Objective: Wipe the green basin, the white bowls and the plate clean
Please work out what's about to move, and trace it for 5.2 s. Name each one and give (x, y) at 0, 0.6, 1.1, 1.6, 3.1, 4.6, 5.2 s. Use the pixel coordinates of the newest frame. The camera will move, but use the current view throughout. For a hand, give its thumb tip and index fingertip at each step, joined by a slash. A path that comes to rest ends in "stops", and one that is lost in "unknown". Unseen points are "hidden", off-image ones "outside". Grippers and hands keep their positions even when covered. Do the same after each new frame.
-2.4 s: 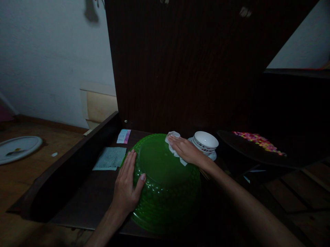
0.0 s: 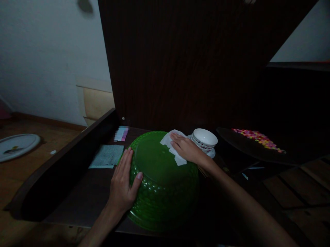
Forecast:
white wet wipe: (174, 145) (169, 166) (168, 153) (168, 152) (171, 157) (172, 152) (170, 151)
right hand: (172, 143)/(168, 137) (171, 169)/(163, 157) (166, 151)/(162, 143) (165, 151)/(161, 143) (169, 153)/(163, 147) (170, 147)/(164, 144) (170, 146)/(162, 144)

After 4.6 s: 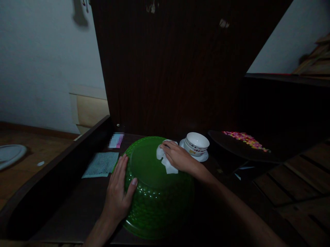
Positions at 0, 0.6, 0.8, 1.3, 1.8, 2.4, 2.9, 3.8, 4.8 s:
white wet wipe: (167, 156) (165, 156) (170, 163) (160, 174) (145, 159) (165, 177) (151, 169) (160, 173) (141, 160)
right hand: (165, 152)/(159, 149) (165, 150)/(157, 149) (171, 158)/(163, 159) (160, 177)/(151, 175) (143, 159)/(135, 154) (167, 179)/(152, 176) (153, 174)/(141, 168) (164, 175)/(146, 178) (144, 164)/(135, 163)

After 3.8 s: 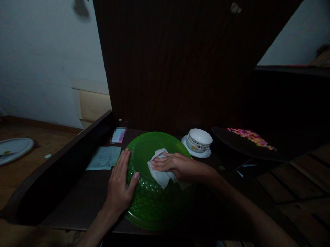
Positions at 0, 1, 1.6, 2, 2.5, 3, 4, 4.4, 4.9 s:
white wet wipe: (162, 168) (143, 155) (141, 152) (142, 150) (146, 147) (159, 142) (169, 168) (147, 161) (164, 149)
right hand: (165, 170)/(147, 172) (145, 159)/(137, 157) (143, 155)/(134, 153) (144, 152)/(135, 152) (149, 146)/(137, 144) (161, 141)/(149, 138) (170, 170)/(157, 172) (149, 164)/(136, 161) (165, 146)/(153, 143)

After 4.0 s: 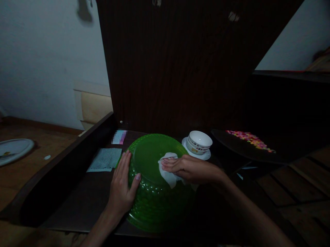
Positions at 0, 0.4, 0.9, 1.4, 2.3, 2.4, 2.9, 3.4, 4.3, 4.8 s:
white wet wipe: (170, 170) (148, 163) (165, 151) (177, 173) (160, 147) (163, 145) (176, 150) (195, 167) (200, 162) (190, 177)
right hand: (171, 172)/(158, 174) (150, 165)/(138, 162) (166, 148)/(154, 145) (176, 170)/(162, 174) (160, 144)/(147, 142) (164, 143)/(151, 141) (176, 146)/(167, 139) (195, 154)/(190, 150) (209, 158)/(204, 151) (198, 163)/(182, 158)

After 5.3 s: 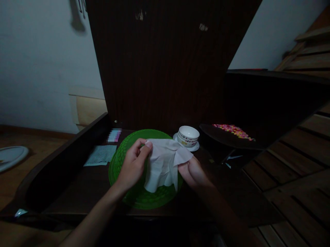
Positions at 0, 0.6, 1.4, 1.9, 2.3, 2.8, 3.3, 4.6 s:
white wet wipe: (164, 163) (180, 154) (181, 166) (161, 169) (153, 166) (160, 168) (166, 168) (175, 169)
left hand: (152, 144)/(150, 151) (154, 138)/(151, 139) (183, 164)/(180, 168) (152, 160)/(148, 173) (136, 166)/(132, 177) (118, 168)/(115, 161) (122, 179)/(114, 162) (126, 191)/(114, 161)
right hand: (179, 146)/(166, 142) (195, 141)/(188, 142) (183, 152)/(184, 153) (169, 163)/(165, 156) (149, 171)/(143, 157) (158, 170)/(158, 154) (172, 167)/(176, 152) (182, 159)/(181, 153)

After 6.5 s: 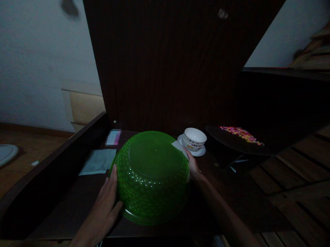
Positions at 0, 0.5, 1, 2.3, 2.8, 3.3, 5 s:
white wet wipe: (180, 150) (181, 155) (182, 157) (174, 150) (176, 144) (170, 144) hidden
left hand: (121, 197)/(115, 171) (124, 190)/(111, 165) (134, 185)/(116, 155) unknown
right hand: (185, 148)/(179, 146) (184, 150)/(178, 145) (185, 152)/(178, 150) (173, 143)/(168, 137) (175, 143)/(168, 147) (170, 139)/(164, 137) unknown

